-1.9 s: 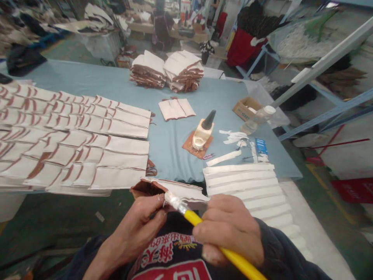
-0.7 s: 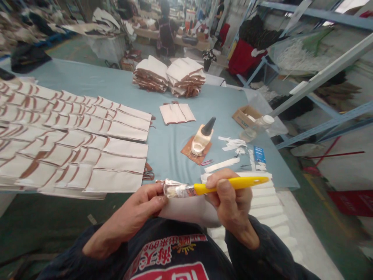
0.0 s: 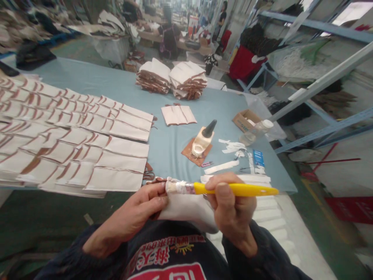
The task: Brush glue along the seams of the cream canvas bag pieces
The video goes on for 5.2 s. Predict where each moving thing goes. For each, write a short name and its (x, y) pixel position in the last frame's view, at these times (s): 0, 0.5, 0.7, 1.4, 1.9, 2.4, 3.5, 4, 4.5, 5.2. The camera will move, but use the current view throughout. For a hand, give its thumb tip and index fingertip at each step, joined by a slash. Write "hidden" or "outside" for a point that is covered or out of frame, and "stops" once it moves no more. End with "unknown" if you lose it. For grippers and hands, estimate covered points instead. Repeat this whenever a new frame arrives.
yellow-handled glue brush: (220, 189) (209, 183) (213, 185) (207, 194) (190, 215) (207, 197) (220, 239) (241, 185) (251, 174) (233, 168)
cream canvas bag piece with brown trim: (183, 206) (180, 202) (178, 200) (177, 201) (175, 189) (184, 189) (172, 186) (169, 182) (171, 171) (154, 155)
left hand: (177, 199)/(185, 201) (174, 199)/(182, 197) (172, 198)/(178, 197) (168, 196)/(174, 193) (175, 196)/(183, 191) (166, 199)/(177, 201) (165, 205)/(167, 221) (161, 186)/(168, 179) (163, 161)/(159, 156) (142, 127)/(144, 129)
right hand: (209, 180)/(200, 184) (202, 182)/(195, 183) (208, 185)/(200, 181) (201, 190)/(193, 195) (176, 210)/(170, 208) (211, 191)/(198, 199) (211, 236)/(197, 236) (243, 177)/(231, 184) (257, 160)/(247, 171) (236, 156)/(231, 166)

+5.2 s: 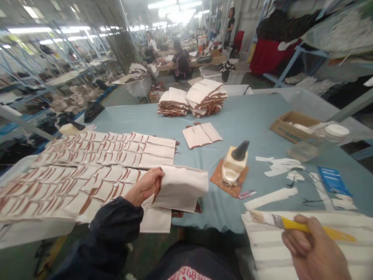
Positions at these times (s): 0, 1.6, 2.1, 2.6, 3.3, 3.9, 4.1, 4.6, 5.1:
yellow-handled glue brush: (300, 226) (222, 201) (256, 188) (254, 180) (220, 190) (183, 205) (184, 209) (184, 214) (181, 226)
cream canvas bag piece with brown trim: (181, 188) (159, 194) stops
right hand: (301, 207)/(295, 220) (229, 192)/(227, 200) (263, 178)/(261, 189) (256, 169)/(257, 180) (229, 183)/(223, 199) (217, 206)/(214, 202) (207, 206)/(204, 204) (212, 207)/(210, 218) (232, 193)/(233, 205)

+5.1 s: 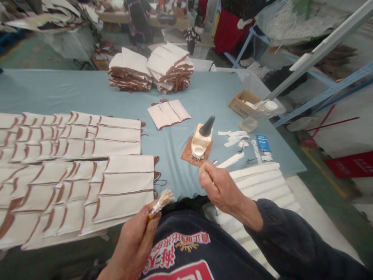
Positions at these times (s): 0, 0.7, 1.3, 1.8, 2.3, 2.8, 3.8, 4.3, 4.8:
yellow-handled glue brush: (152, 214) (153, 221) (149, 230) (149, 234) (151, 240) (143, 242) (148, 231) (143, 225) (156, 210)
left hand: (155, 218)/(161, 206) (156, 222)/(162, 208) (155, 229)/(163, 228) (161, 232)/(168, 237) (162, 238)/(170, 233) (152, 238)/(161, 237) (155, 230)/(161, 217) (149, 222)/(156, 223) (159, 207)/(166, 197)
right hand: (200, 169)/(201, 180) (181, 206)/(178, 213) (200, 185)/(207, 201) (187, 217)/(194, 225) (182, 229)/(179, 232) (208, 178)/(208, 186) (181, 218)/(178, 226) (200, 187)/(206, 200) (172, 219)/(165, 208)

